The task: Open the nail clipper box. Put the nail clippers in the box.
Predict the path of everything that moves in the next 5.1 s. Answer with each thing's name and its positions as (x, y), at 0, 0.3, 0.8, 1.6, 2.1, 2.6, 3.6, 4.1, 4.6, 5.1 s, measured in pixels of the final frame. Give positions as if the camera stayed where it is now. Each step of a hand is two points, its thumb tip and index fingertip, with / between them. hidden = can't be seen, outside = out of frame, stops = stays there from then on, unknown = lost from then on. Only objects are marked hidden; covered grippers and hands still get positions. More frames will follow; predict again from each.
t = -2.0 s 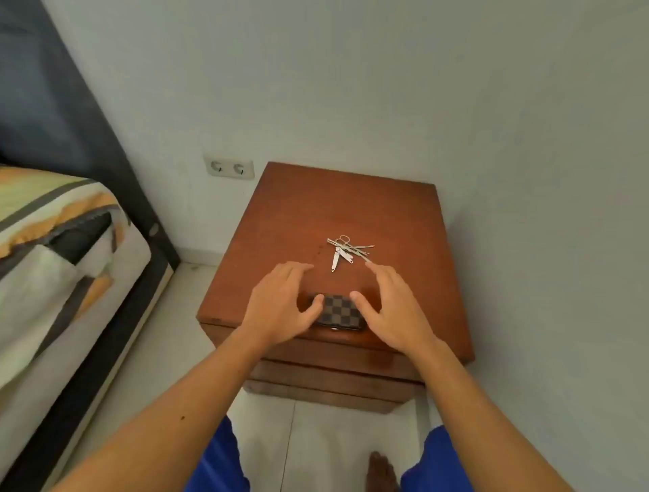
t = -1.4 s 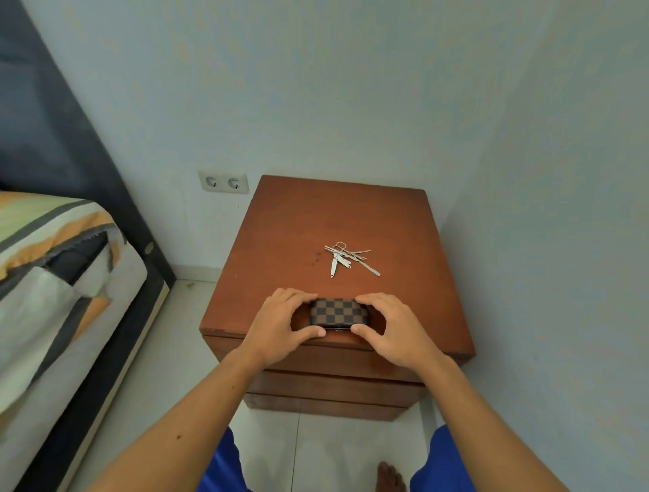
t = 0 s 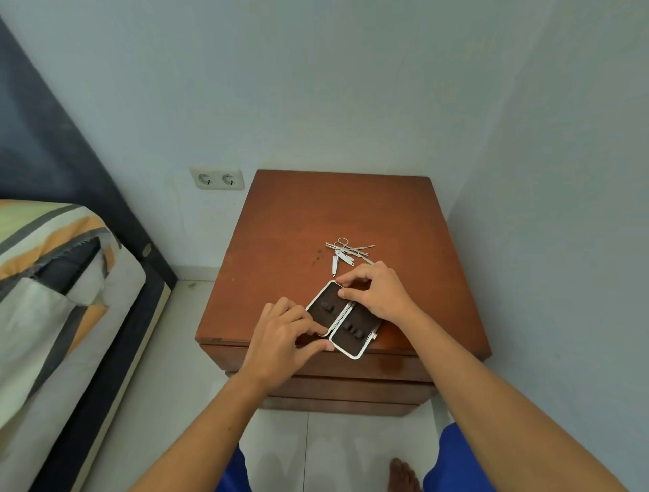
silver nail clipper: (335, 266) (335, 266) (335, 266) (335, 266) (339, 257) (347, 304) (346, 320) stops
silver nail clipper: (345, 258) (345, 258) (345, 258) (345, 258) (345, 258) (345, 258) (343, 252) (343, 257) (355, 266) (365, 268)
left hand: (333, 343)/(324, 330) (341, 342)/(322, 333) (334, 343)/(318, 318) (326, 338)/(312, 279) stops
right hand: (340, 291)/(336, 280) (324, 291)/(319, 282) (343, 295)/(344, 277) (339, 272)/(345, 263) (341, 259)/(337, 254) (350, 296)/(344, 292) (338, 252)/(340, 245) (343, 259)/(340, 252) (360, 259)/(351, 249) (359, 275)/(358, 258)

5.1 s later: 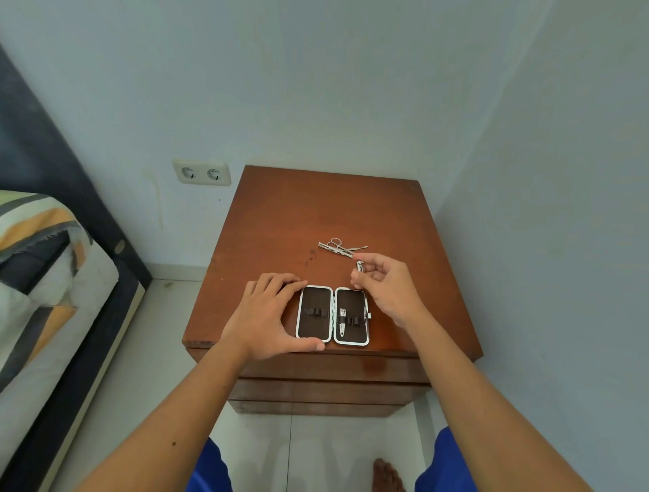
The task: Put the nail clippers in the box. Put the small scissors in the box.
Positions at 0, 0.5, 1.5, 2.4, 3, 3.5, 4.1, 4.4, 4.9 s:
silver nail clipper: (360, 270) (357, 281) (358, 324) stops
small silver scissors: (342, 246) (342, 246) (342, 246) (342, 246) (341, 241) (344, 241) (359, 239) (354, 271) (349, 306)
right hand: (354, 276)/(354, 259) (350, 285)/(351, 268) (353, 335)/(351, 312) (351, 247)/(348, 250) (352, 247)/(350, 254) (344, 240)/(344, 233) (357, 236)/(366, 228) (351, 267)/(355, 258) (344, 301)/(346, 290)

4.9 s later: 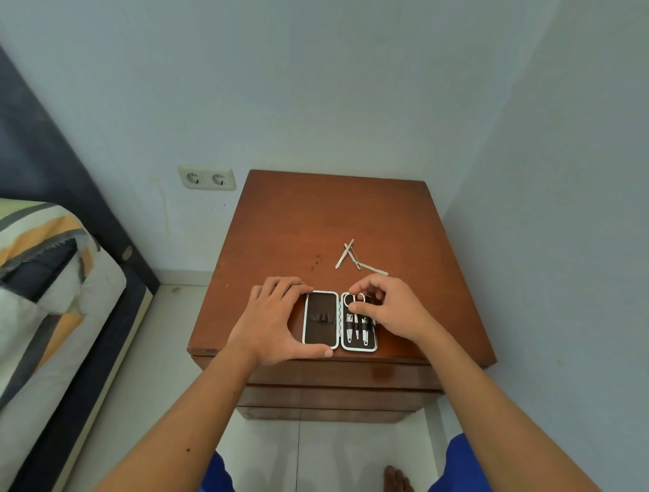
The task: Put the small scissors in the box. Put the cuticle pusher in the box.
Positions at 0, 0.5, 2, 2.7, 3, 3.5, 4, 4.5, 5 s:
small silver scissors: (356, 311) (358, 320) (346, 322) stops
metal cuticle pusher: (345, 254) (345, 254) (337, 261) (350, 258) (339, 276) (327, 293) (325, 313) (324, 318) (323, 321)
right hand: (351, 307)/(353, 295) (354, 337)/(352, 302) (328, 270)/(340, 270) (361, 253)/(358, 248) (340, 269)/(349, 259) (326, 283)/(332, 273) (324, 303)/(329, 290) (319, 334)/(321, 291) (321, 327)/(325, 295)

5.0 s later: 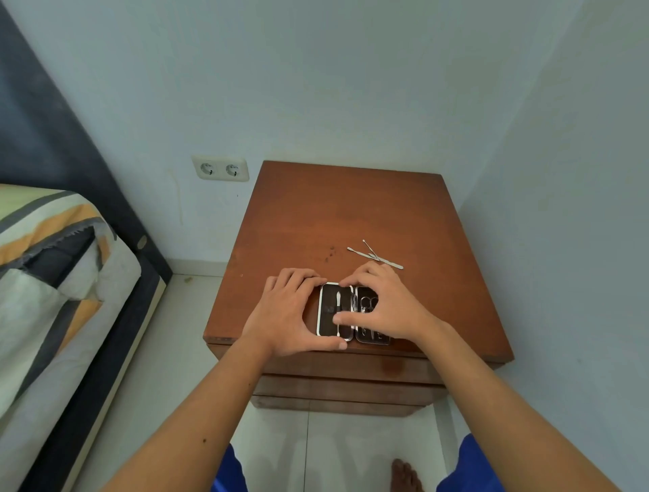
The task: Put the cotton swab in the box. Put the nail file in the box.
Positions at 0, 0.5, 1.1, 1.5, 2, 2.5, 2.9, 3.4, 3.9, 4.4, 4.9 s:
double-ended swab-like metal tool: (361, 254) (357, 254) (356, 256) (331, 282) (327, 285) (323, 304) (323, 312) stops
flat metal nail file: (387, 262) (387, 262) (387, 262) (387, 262) (387, 262) (387, 262) (387, 262) (387, 262) (380, 264) (381, 263) (352, 278)
right hand: (336, 319)/(340, 287) (362, 251)/(362, 256) (357, 258)/(352, 236) (330, 281)/(334, 264) (327, 284)/(331, 267) (323, 299)/(320, 279) (320, 320)/(323, 289) (335, 291)/(334, 274) (389, 266)/(389, 270) (388, 268)/(378, 259) (352, 280)/(349, 257)

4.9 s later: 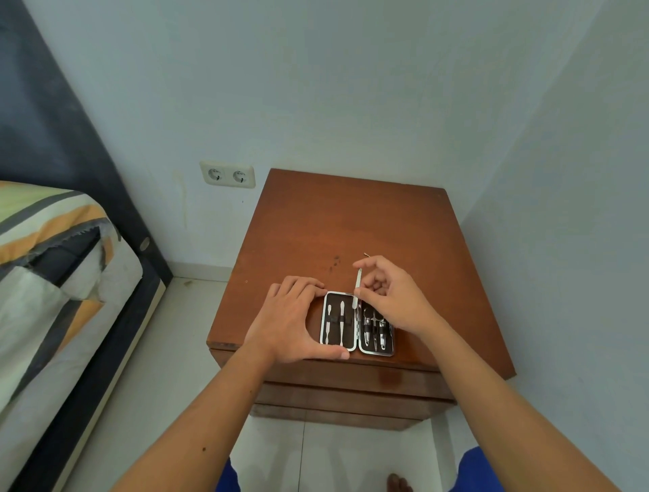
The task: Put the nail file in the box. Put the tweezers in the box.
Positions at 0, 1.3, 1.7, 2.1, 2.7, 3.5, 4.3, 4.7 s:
flat metal nail file: (357, 288) (351, 327) stops
thin metal pick: (367, 255) (367, 255) (380, 260) (378, 261) (393, 263) (338, 290) (337, 308) (336, 317)
right hand: (357, 290)/(355, 268) (346, 341)/(347, 305) (388, 262)/(387, 262) (391, 267)/(390, 271) (405, 252)/(398, 251) (345, 274)/(341, 275) (333, 304)/(337, 292) (334, 321)/(337, 292)

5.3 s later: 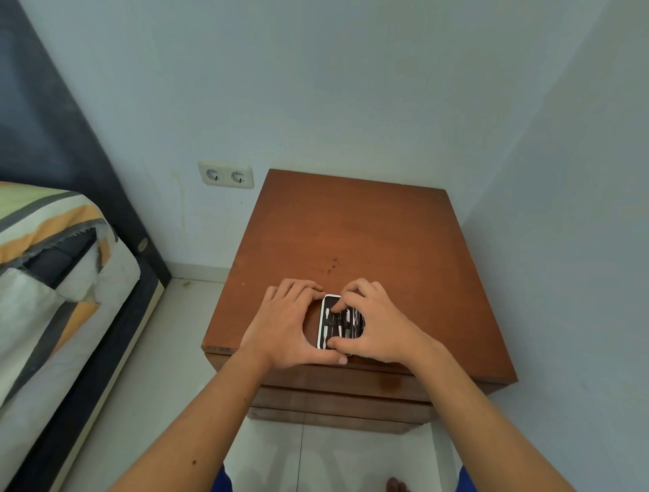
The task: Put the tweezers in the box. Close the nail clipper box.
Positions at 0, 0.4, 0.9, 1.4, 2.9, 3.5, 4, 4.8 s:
checkered manicure case: (352, 326) (352, 326) (357, 326) (359, 326) (362, 335) (358, 334) (355, 332) (357, 328)
thin metal pick: (334, 326) (356, 333) (356, 333) (356, 333) hidden hidden hidden hidden
left hand: (347, 360)/(325, 296) (348, 358)/(323, 295) (346, 350)/(326, 291) (328, 309)/(327, 289) (333, 353)/(328, 317) (341, 324)/(340, 305) (342, 334)/(343, 315) (245, 356)/(209, 326)
right hand: (332, 342)/(333, 311) (372, 321)/(374, 296) (390, 321)/(386, 298) (378, 364)/(397, 363) (396, 350)/(392, 332) (375, 330)/(374, 314) (371, 337)/(370, 326) (477, 376)/(514, 368)

